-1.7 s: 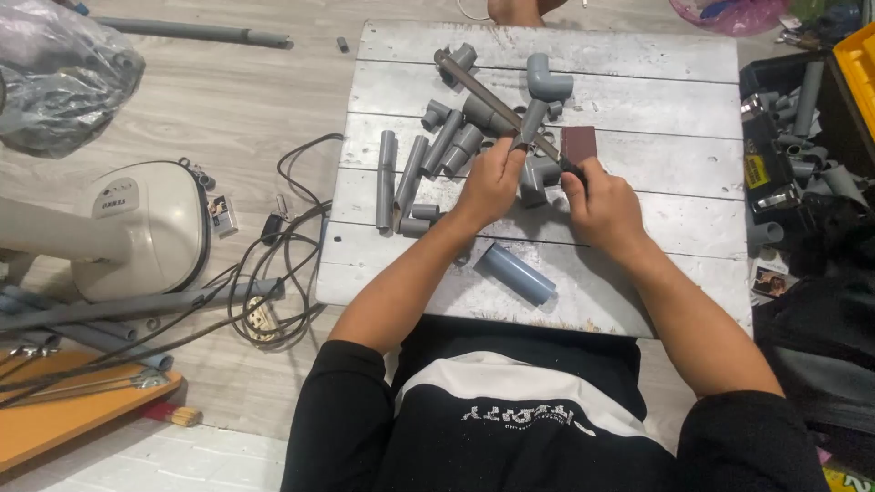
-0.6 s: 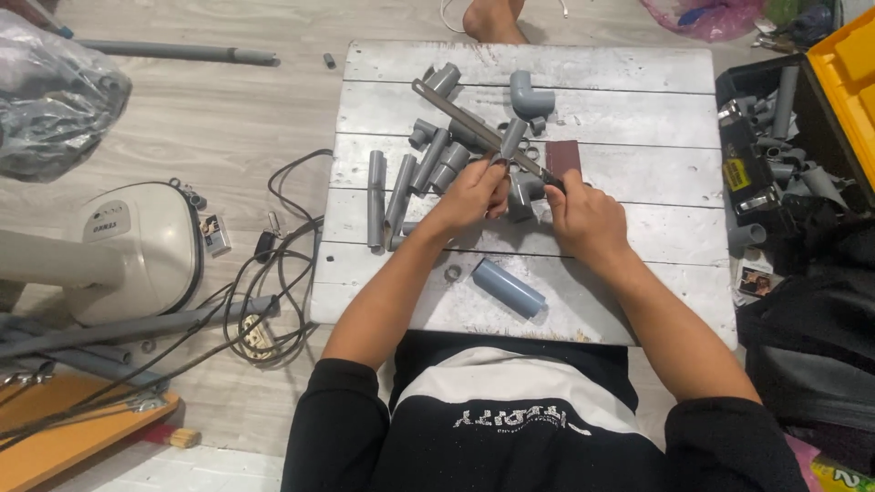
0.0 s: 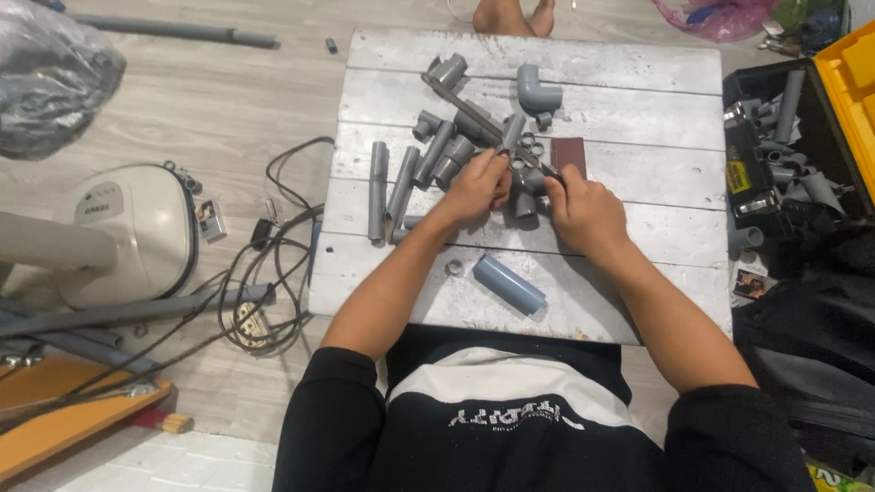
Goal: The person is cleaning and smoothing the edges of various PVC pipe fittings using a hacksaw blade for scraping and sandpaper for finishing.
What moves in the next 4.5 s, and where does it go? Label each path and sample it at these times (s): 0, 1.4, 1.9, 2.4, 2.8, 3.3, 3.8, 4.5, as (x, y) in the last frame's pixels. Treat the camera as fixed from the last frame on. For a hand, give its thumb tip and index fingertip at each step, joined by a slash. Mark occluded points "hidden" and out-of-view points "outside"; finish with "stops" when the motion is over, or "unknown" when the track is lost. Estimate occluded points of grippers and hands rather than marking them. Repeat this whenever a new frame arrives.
hacksaw blade with black handle: (499, 137) (500, 136) (499, 133) (500, 133) (503, 142) (517, 157) (531, 153) (525, 145)
short gray PVC pipe piece: (510, 137) (512, 137) (512, 135) (523, 138) (527, 144) (544, 164) (544, 158) (542, 155)
left hand: (510, 155)/(504, 191) (501, 155)/(507, 175) (509, 157)/(511, 186) (520, 163)/(518, 206) (516, 172)/(512, 197) (524, 183)/(507, 197) (533, 182)/(515, 219) (528, 171)/(523, 205)
right hand: (547, 177)/(566, 192) (549, 172)/(562, 180) (552, 171)/(559, 172) (549, 174)/(555, 165) (553, 178)/(556, 147) (556, 209)/(556, 142) (560, 203)/(559, 134) (550, 196)/(560, 131)

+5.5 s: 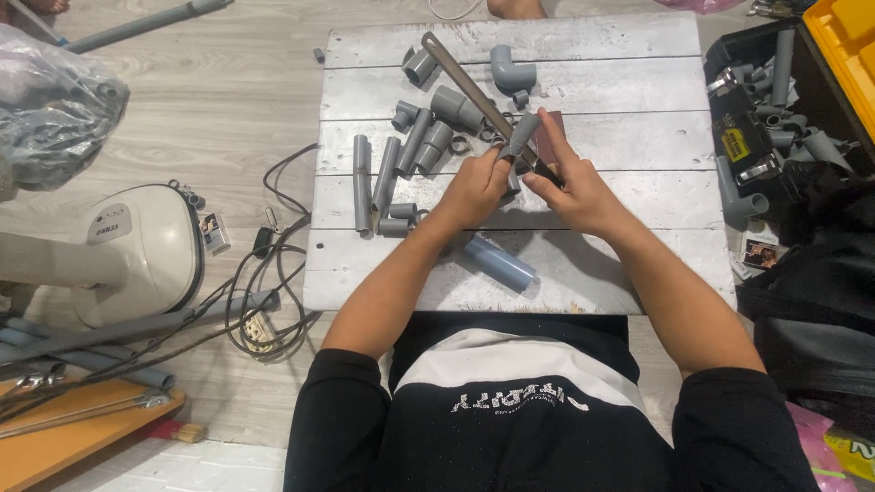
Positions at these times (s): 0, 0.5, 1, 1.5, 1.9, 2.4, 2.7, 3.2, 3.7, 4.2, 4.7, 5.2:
hacksaw blade with black handle: (500, 123) (498, 123) (495, 126) (487, 123) (482, 121) (477, 117) (474, 120) (489, 129) (498, 134) (497, 134) (494, 131) (492, 123)
short gray PVC pipe piece: (520, 138) (519, 137) (517, 139) (492, 116) (476, 109) (466, 106) (493, 120) (515, 138) (528, 149) (524, 150) (524, 148) (501, 119)
left hand: (506, 156)/(507, 175) (506, 162)/(500, 151) (507, 162)/(503, 156) (483, 142)/(486, 186) (473, 135)/(480, 174) (465, 132)/(475, 159) (492, 142)/(491, 169) (510, 161)/(495, 186) (520, 172)/(500, 196) (517, 170)/(500, 195) (515, 166)/(501, 197) (488, 145)/(492, 182)
right hand: (527, 175)/(540, 110) (527, 172)/(538, 109) (527, 176)/(537, 113) (533, 160)/(535, 145) (544, 148)/(553, 146) (547, 153)/(556, 143) (540, 154)/(552, 143) (531, 174)/(539, 120) (541, 184)/(535, 124) (537, 182)/(528, 118) (536, 180)/(530, 114) (533, 178)/(540, 106)

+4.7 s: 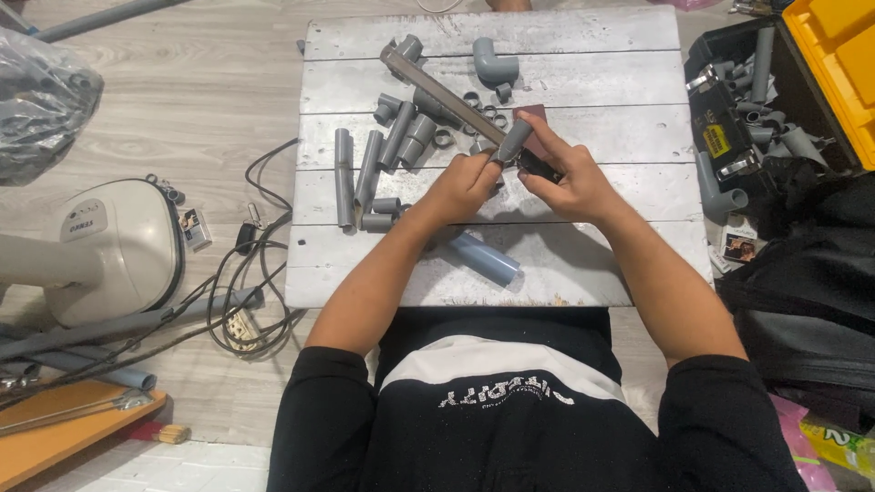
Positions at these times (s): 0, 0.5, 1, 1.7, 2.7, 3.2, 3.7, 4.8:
short gray PVC pipe piece: (511, 142) (489, 112) (472, 103) (466, 105) (464, 115) (468, 112) (475, 114) (468, 118)
left hand: (502, 160)/(489, 191) (476, 139)/(480, 177) (462, 129)/(470, 161) (460, 123)/(473, 159) (477, 142)/(465, 160) (496, 136)/(458, 157) (504, 146)/(475, 125) (446, 121)/(445, 120)
right hand: (523, 174)/(517, 108) (521, 172)/(527, 100) (521, 169)/(537, 149) (521, 151)/(535, 159) (524, 162)/(533, 160) (523, 151)/(535, 156) (526, 149)/(537, 154) (524, 149)/(523, 161)

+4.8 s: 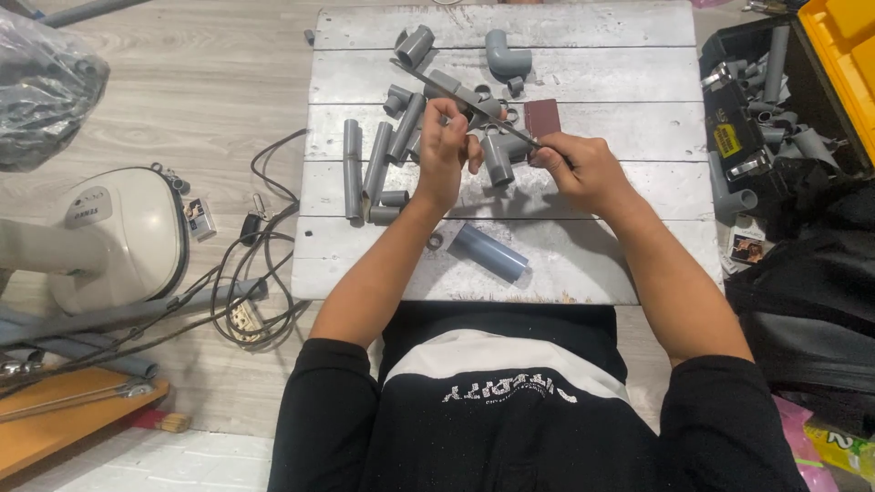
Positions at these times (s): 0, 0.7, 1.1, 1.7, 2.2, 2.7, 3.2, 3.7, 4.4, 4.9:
short gray PVC pipe piece: (479, 112) (488, 107) (494, 114) (496, 110) (490, 111) (473, 100) (481, 109) (482, 121) (470, 99) (472, 101)
left hand: (456, 114)/(455, 114) (487, 141)/(485, 85) (505, 161)/(487, 92) (512, 144)/(491, 90) (506, 140)/(479, 90) (491, 128)/(465, 78) (487, 159)/(477, 79) (497, 166)/(481, 101) (481, 130)/(468, 77) (481, 129)/(468, 79)
right hand: (535, 145)/(533, 157) (543, 146)/(538, 151) (548, 144)/(544, 144) (549, 134)/(548, 145) (542, 136)/(544, 146) (559, 149)/(544, 126) (562, 142)/(542, 145) (562, 137)/(552, 140) (555, 132)/(553, 141) (553, 134)/(551, 150)

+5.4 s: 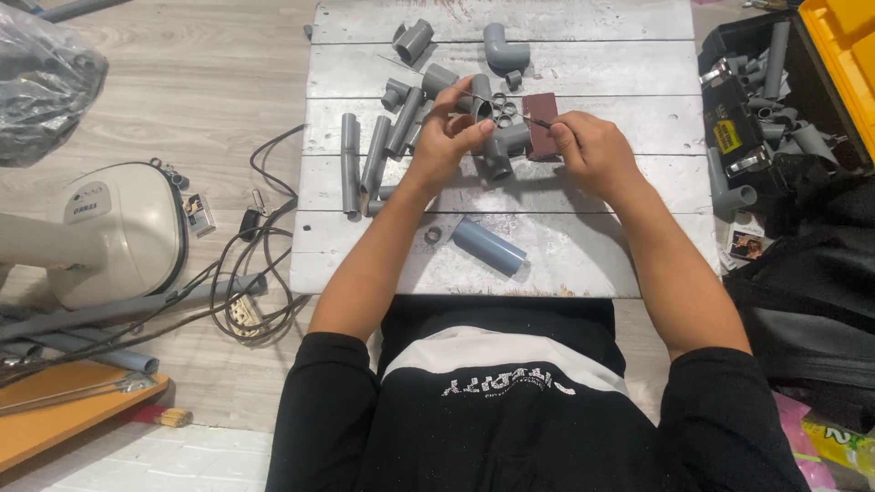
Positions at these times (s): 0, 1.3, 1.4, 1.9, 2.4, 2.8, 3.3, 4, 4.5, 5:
hacksaw blade with black handle: (479, 100) (479, 104) (479, 103) (480, 104) (474, 101) (474, 103) (475, 110) (493, 81) (483, 94) (484, 94)
short gray PVC pipe piece: (481, 97) (482, 102) (481, 103) (480, 102) (477, 99) (475, 102) (474, 104) (496, 77) (489, 86) (492, 86)
left hand: (489, 130)/(473, 77) (494, 132)/(476, 84) (493, 133)/(476, 83) (492, 134)/(476, 82) (484, 138)/(480, 75) (483, 142)/(482, 75) (476, 145)/(479, 72) (474, 109)/(488, 101) (472, 111)/(489, 115) (473, 112)/(487, 122)
right hand: (555, 126)/(552, 130) (548, 136)/(543, 131) (545, 138)/(538, 136) (540, 142)/(534, 143) (544, 137)/(535, 138) (541, 138)/(533, 152) (537, 146)/(535, 138) (534, 133)/(550, 121) (530, 147)/(538, 130) (528, 152)/(535, 133)

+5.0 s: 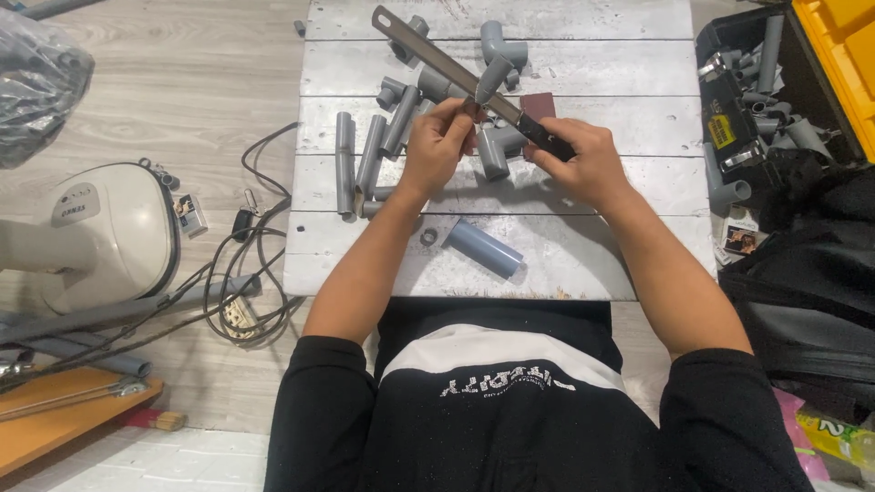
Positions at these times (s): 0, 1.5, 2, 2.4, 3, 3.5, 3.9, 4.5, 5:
short gray PVC pipe piece: (488, 82) (484, 93) (484, 92) (486, 90) (485, 102) (486, 106) stops
left hand: (469, 109)/(483, 119) (483, 116)/(481, 144) (482, 115)/(487, 144) (481, 115)/(486, 142) (497, 135)/(481, 80) (509, 145)/(484, 80) (512, 152)/(485, 78) (512, 146)/(475, 66) (512, 146)/(478, 69)

